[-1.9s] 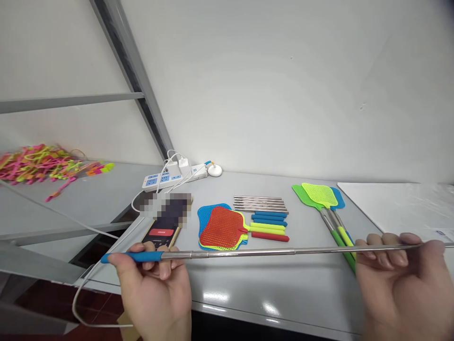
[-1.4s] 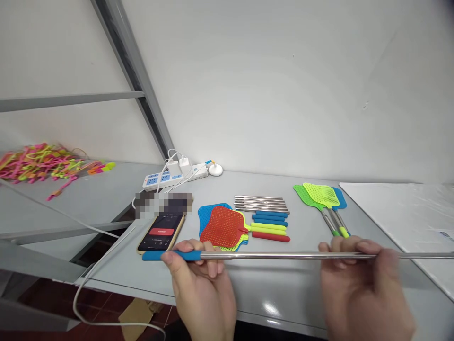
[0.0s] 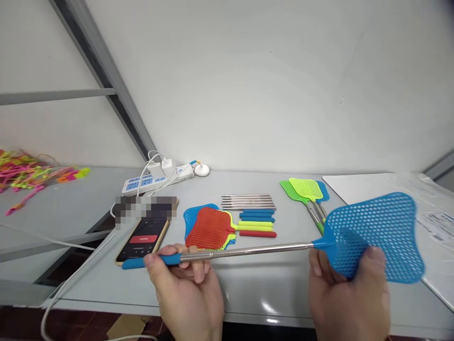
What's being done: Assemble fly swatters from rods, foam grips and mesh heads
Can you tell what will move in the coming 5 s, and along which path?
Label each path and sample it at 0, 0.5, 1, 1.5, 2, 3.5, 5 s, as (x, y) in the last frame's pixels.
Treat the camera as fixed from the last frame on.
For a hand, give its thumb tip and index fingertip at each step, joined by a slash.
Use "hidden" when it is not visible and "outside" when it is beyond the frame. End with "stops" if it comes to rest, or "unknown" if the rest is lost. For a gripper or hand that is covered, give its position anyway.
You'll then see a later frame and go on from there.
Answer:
blue telescopic fly swatter: (291, 247) (284, 248) (287, 246) (282, 250) (317, 244) (311, 201) (282, 191)
left hand: (150, 254)/(173, 256) (146, 251)/(178, 241) (142, 237)/(137, 261) (180, 241)/(189, 268) (272, 290)/(257, 287) (271, 257)/(278, 261) (260, 253)/(265, 245)
right hand: (366, 246)/(357, 262) (332, 234)/(342, 247) (329, 238)/(336, 263) (303, 244)/(308, 272) (323, 233)/(327, 254) (322, 220)/(316, 209) (294, 242)/(284, 220)

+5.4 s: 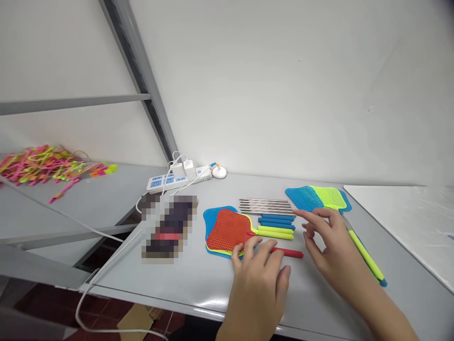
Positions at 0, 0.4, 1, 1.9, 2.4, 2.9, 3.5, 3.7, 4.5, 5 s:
red foam grip: (285, 252) (289, 269) (278, 267) (291, 278) (299, 273) (307, 268) (306, 256) (303, 249) (282, 271) (294, 267)
telescopic metal rod: hidden hidden (259, 193) (334, 235) (337, 231) (344, 232) (340, 232) (350, 214) (328, 254) (320, 260)
left hand: (283, 267)/(289, 259) (283, 277)/(287, 269) (286, 272)/(276, 257) (311, 273)/(310, 280) unknown
right hand: (309, 231)/(294, 211) (266, 195)/(257, 195) (262, 194)/(260, 194) (347, 201)/(360, 197) (359, 202)/(375, 202) (370, 204)/(387, 206) (350, 211)/(366, 214) (331, 216)/(343, 220) (331, 233)/(327, 254) (325, 237)/(326, 260)

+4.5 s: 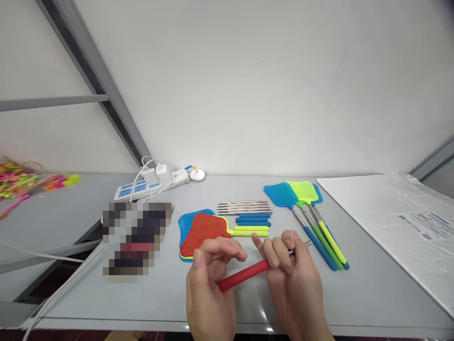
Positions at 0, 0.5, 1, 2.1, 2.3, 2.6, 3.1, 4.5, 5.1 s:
red foam grip: (243, 276) (256, 270) (270, 266) hidden hidden (240, 274) (259, 271) hidden hidden
telescopic metal rod: (292, 251) (286, 258) (288, 249) (176, 257) (189, 254) (268, 250) (280, 259) (287, 273) (289, 273)
red mesh swatter head: (204, 233) (204, 233) (204, 233) (202, 239) (216, 233) (330, 213) (342, 238) (346, 242) (351, 250)
left hand: (199, 246)/(234, 258) (220, 236)/(257, 253) (258, 246)/(270, 267) (164, 279)/(181, 283) (177, 279)/(194, 278) (254, 269)/(259, 272) (264, 274)/(268, 267) (269, 282)/(272, 296) (270, 282)/(275, 293)
right hand: (296, 230)/(291, 251) (292, 234)/(292, 257) (288, 219)/(287, 246) (206, 252)/(202, 235) (231, 239)/(220, 227) (352, 231)/(335, 231) (352, 258)/(347, 261) (340, 255)/(347, 280) (325, 261)/(329, 281)

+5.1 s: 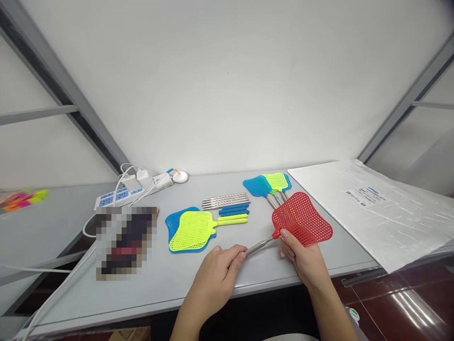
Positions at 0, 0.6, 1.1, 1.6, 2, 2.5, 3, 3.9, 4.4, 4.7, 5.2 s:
red foam grip: hidden hidden hidden (221, 264) (215, 273) (172, 267) (192, 263) (159, 276) (185, 279) (78, 293) (60, 296)
telescopic metal rod: (259, 245) (260, 244) (255, 254) (259, 252) (252, 258) (245, 252) (259, 248) (262, 244) (286, 248) (265, 246) (256, 243)
red mesh swatter head: (302, 220) (301, 221) (301, 231) (303, 239) (303, 243) (318, 239) (337, 231) (361, 217) (387, 222) (451, 227) (444, 219)
left hand: (244, 254)/(250, 262) (247, 253)/(245, 269) (242, 265)/(244, 259) (225, 263)/(223, 259) (258, 257)/(261, 257) (214, 255)/(221, 254) (225, 249)/(235, 249) (194, 260)/(209, 256) (225, 263)/(236, 261) (133, 268)/(150, 264) (121, 268)/(134, 269)
right hand: (283, 231)/(288, 245) (283, 232)/(288, 248) (268, 242)/(266, 254) (273, 239)/(276, 261) (265, 248)/(269, 269) (283, 235)/(289, 258) (275, 237)/(276, 261) (292, 228)/(293, 251) (248, 248)/(255, 271) (308, 220)/(314, 248) (308, 218)/(313, 243)

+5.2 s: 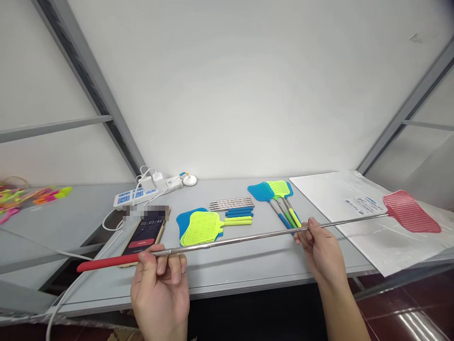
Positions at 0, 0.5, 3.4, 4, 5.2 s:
red foam grip: (110, 262) (180, 263) hidden (181, 261) (172, 258)
telescopic metal rod: (262, 235) (309, 232) (272, 212) (290, 218) (292, 224)
red mesh swatter head: (410, 211) (432, 203) (356, 162) (367, 182) (375, 197)
left hand: (151, 248)/(161, 249) (211, 254)/(222, 251) unknown
right hand: (308, 217)/(313, 240) (279, 229)/(280, 246) (254, 217)/(248, 227) (265, 223)/(256, 228) (264, 232)/(259, 232)

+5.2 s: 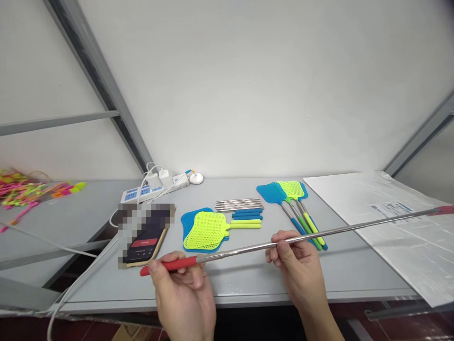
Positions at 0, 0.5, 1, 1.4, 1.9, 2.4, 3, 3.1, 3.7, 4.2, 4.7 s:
red foam grip: (170, 266) (182, 262) (190, 261) (207, 266) (187, 261) (219, 258) (227, 266) (230, 267) (260, 249) (309, 227) (305, 217)
telescopic metal rod: (312, 236) (314, 241) (299, 249) (286, 255) (260, 246) (269, 250) (278, 254) (279, 255) (277, 213) (313, 193) (293, 205)
red mesh swatter head: (443, 210) (437, 224) (413, 241) (389, 250) (353, 235) (351, 246) (360, 234) (361, 230) (297, 170) (318, 151) (278, 190)
left hand: (159, 261)/(180, 257) (157, 259)/(183, 252) (175, 256)/(197, 252) (186, 259)/(207, 258) (172, 259)/(194, 254) (206, 251)/(221, 250) (220, 254)/(231, 259) (223, 253)/(234, 261) (258, 248)/(261, 236) (258, 249)/(262, 235) (222, 246)/(227, 237)
right hand: (276, 242)/(270, 241) (285, 245)/(278, 241) (288, 251)/(283, 240) (278, 255)/(273, 250) (309, 232)/(297, 230) (287, 248)/(285, 240) (327, 241)/(318, 249) (325, 243)/(320, 250) (271, 241)/(273, 243) (305, 215)/(311, 206) (302, 216)/(297, 213)

